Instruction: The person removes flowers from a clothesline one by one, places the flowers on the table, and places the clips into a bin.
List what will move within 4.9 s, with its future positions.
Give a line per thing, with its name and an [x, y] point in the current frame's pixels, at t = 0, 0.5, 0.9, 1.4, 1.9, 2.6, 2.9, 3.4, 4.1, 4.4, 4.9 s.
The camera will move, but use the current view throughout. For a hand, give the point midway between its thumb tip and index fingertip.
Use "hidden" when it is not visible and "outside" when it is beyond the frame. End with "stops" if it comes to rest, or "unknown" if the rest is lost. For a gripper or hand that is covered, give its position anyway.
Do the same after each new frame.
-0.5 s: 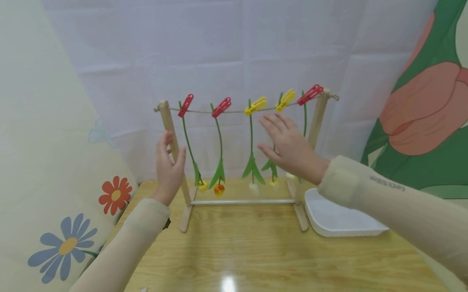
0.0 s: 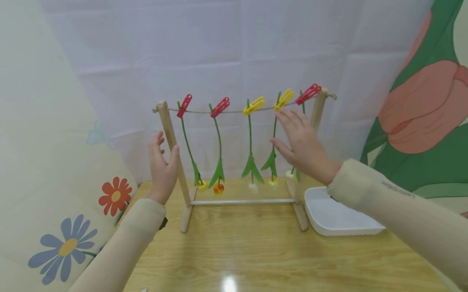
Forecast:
left hand: [169, 139] [166, 135] [162, 132] [162, 131] [165, 127] [173, 128] stops
right hand: [276, 126] [292, 122] [305, 119] [322, 114] [330, 105] [318, 106] stops

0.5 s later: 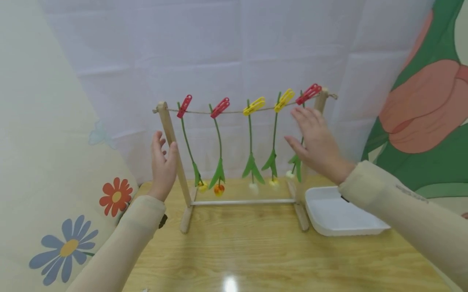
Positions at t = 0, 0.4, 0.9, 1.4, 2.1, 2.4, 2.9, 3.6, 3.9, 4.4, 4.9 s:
left hand: [166, 136] [163, 132] [162, 131] [165, 128] [173, 128] stops
right hand: [292, 123] [305, 119] [322, 114] [331, 105] [319, 106] stops

